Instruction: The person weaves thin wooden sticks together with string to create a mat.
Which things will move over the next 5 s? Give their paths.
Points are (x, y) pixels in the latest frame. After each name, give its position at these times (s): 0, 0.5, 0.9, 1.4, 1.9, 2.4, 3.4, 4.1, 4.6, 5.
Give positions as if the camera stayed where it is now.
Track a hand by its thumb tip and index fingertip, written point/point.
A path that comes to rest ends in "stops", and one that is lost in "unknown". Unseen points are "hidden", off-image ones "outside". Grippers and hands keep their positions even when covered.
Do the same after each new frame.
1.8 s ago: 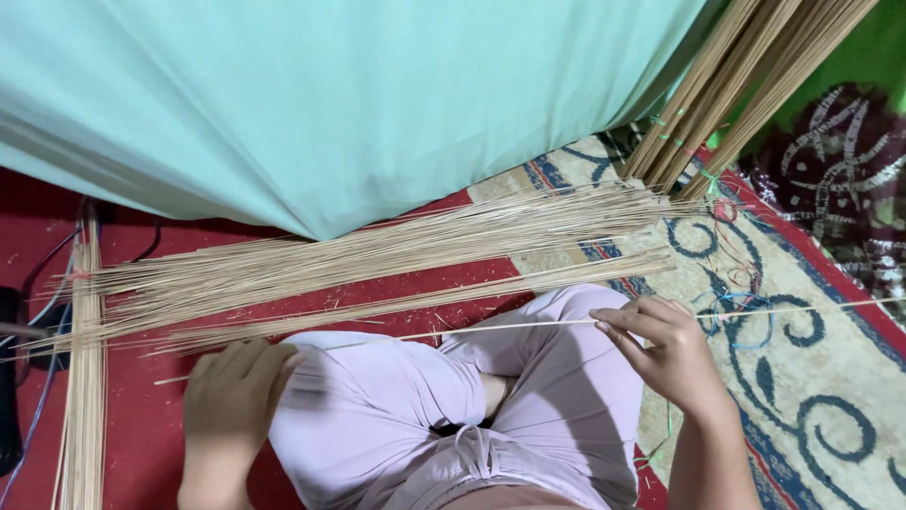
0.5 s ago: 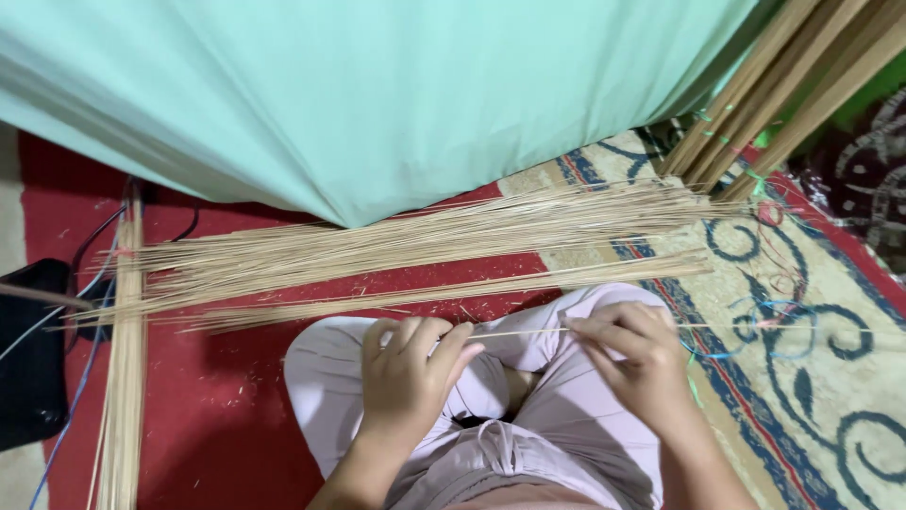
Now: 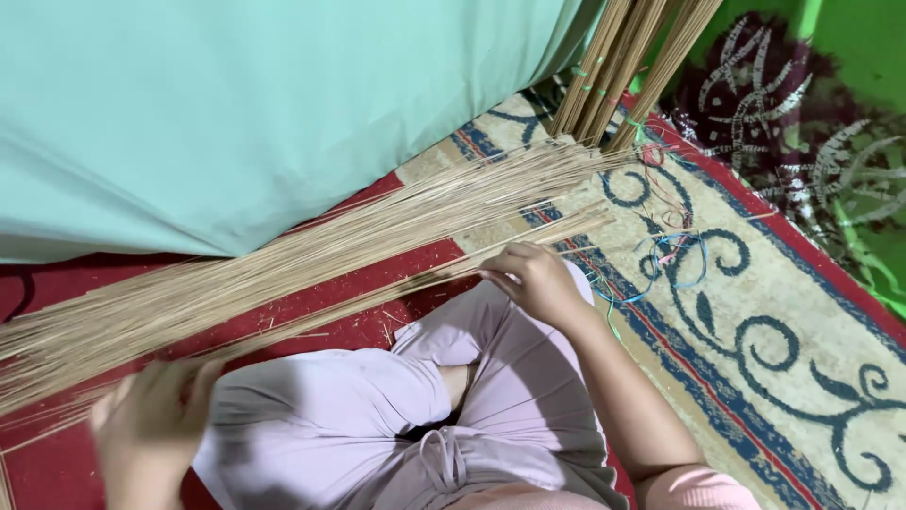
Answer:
thin wooden stick: (354, 307) (382, 291) hidden hidden hidden hidden hidden hidden hidden hidden
thin wooden stick: hidden hidden hidden hidden hidden hidden hidden (303, 332) (212, 423) (267, 399)
left hand: (215, 369)/(207, 369) (325, 304)/(325, 311) (341, 325)/(330, 306) (339, 329)/(321, 317) (305, 360)/(299, 351) (322, 275)/(327, 273) (331, 264)/(321, 266) (290, 342)/(299, 339) (312, 378)/(308, 378) (352, 361)/(358, 355)
right hand: (481, 275)/(484, 271) (468, 255)/(468, 253) (466, 276)/(460, 259) (467, 269)/(461, 253) (461, 259)/(460, 255) (449, 231)/(445, 229) (435, 222)/(435, 220) (492, 253)/(484, 248) (493, 295)/(487, 288) (465, 320)/(458, 317)

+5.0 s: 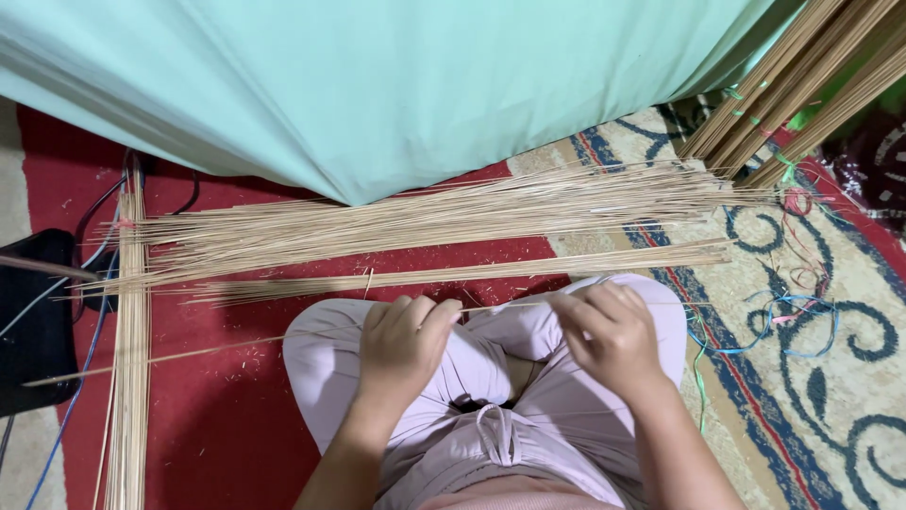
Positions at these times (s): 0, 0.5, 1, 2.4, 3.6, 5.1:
thin wooden stick: (371, 323) (394, 301) (167, 247) (410, 310) (401, 329) (337, 332)
left hand: (449, 313)/(454, 309) (427, 298)/(426, 299) (266, 268)/(278, 277) (427, 314)/(420, 313) (405, 328)/(388, 341) (414, 325)/(418, 318)
right hand: (560, 308)/(554, 303) (627, 282)/(626, 275) (514, 337)/(504, 315) (620, 289)/(621, 273) (608, 312)/(607, 299) (571, 314)/(574, 302)

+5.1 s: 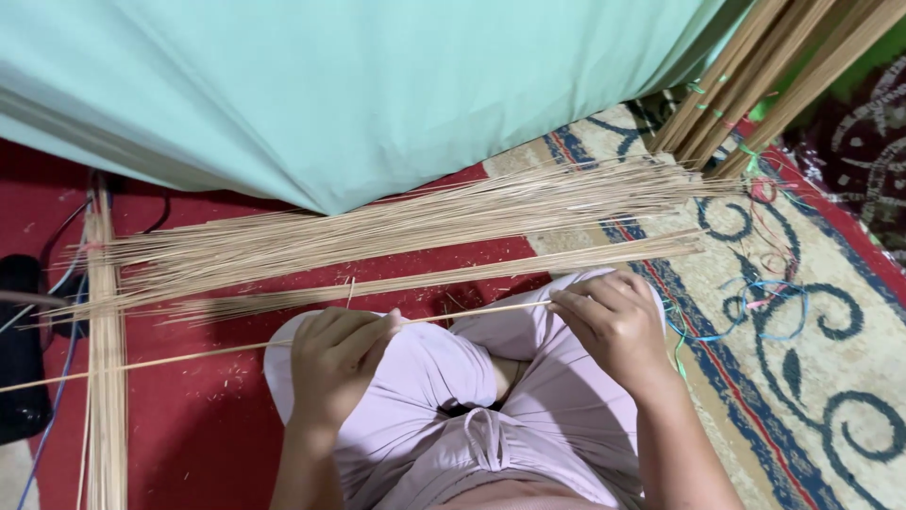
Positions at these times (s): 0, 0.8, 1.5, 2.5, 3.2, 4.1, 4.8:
thin wooden stick: (319, 339) (356, 327) (389, 339) (394, 343) (395, 343) (382, 343) (383, 340)
left hand: (396, 327)/(399, 320) (448, 318)/(442, 318) (449, 328)/(423, 334) (436, 335)/(430, 337) (427, 341)/(430, 342) (422, 342)/(426, 343) (431, 334)/(431, 341)
right hand: (552, 308)/(554, 295) (517, 326)/(516, 314) (537, 322)/(533, 320) (535, 330)/(530, 325) (532, 328)/(529, 324) stops

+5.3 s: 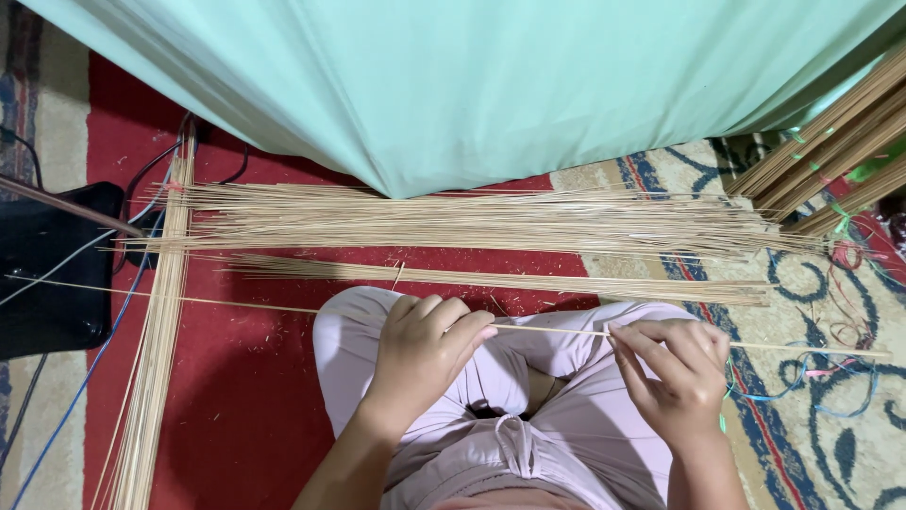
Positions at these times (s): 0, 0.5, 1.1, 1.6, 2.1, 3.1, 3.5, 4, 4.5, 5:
thin wooden stick: (464, 323) (519, 310) (490, 280) hidden hidden hidden hidden hidden hidden hidden
thin wooden stick: hidden hidden hidden hidden hidden (485, 235) (459, 266) (440, 296) (422, 317) (428, 335)
left hand: (493, 326)/(484, 323) (496, 303)/(501, 311) (423, 273)/(427, 278) (435, 280)/(425, 280) (453, 258)/(454, 253) (502, 239)/(497, 237) (432, 276)/(422, 266) (468, 296)/(462, 299) (482, 317)/(469, 318) (498, 341)/(481, 341)
right hand: (615, 335)/(613, 332) (592, 326)/(578, 312) (590, 282)/(586, 280) (584, 285)/(583, 286) (580, 256)/(577, 250) (564, 245)/(564, 245) (626, 276)/(619, 266) (673, 318)/(672, 304) (699, 326)/(688, 317) (644, 361)/(623, 349)

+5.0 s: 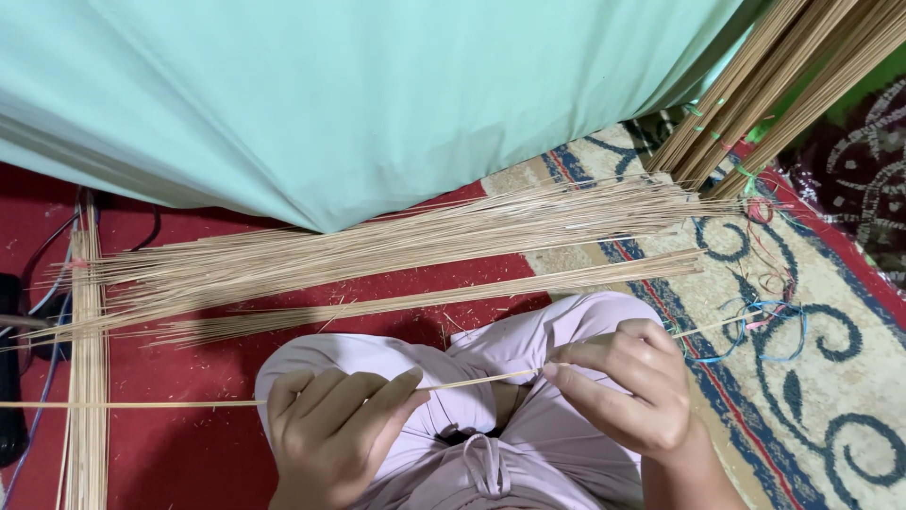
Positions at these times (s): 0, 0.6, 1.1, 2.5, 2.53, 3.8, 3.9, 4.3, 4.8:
thin wooden stick: (347, 397) (339, 399) (310, 401) (334, 403) (334, 403) (320, 491) (319, 496) outside outside
left hand: (427, 383)/(408, 386) (425, 384)/(408, 391) (420, 384)/(401, 390) (476, 397)/(472, 398) (476, 399)/(471, 398) (505, 493)/outside (497, 497)/outside outside (499, 495)/outside
right hand: (570, 377)/(550, 368) (543, 372)/(527, 374) (568, 374)/(552, 371) (509, 407)/(498, 384) (509, 409)/(499, 385) outside/(545, 490) outside/(548, 499) outside/(549, 505) (565, 500)/(571, 488)

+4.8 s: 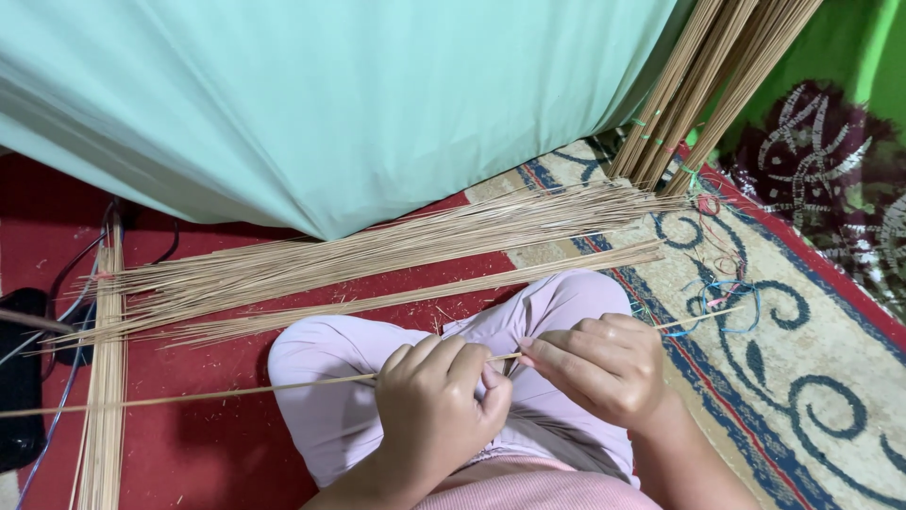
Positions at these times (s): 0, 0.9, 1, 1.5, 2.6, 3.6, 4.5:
thin wooden stick: (354, 378) (343, 342) (346, 343) (357, 339) (345, 353) (351, 349) (358, 348)
left hand: (477, 365)/(474, 381) (457, 343)/(462, 350) (463, 339)/(457, 348) (441, 323)/(437, 338) (458, 350)/(448, 358) (446, 351)/(439, 358) (439, 347)/(434, 354)
right hand: (525, 357)/(528, 344) (510, 332)/(503, 321) (508, 328)/(502, 316) (509, 325)/(501, 316) (514, 335)/(496, 327) (518, 337)/(502, 326) (518, 331)/(505, 322)

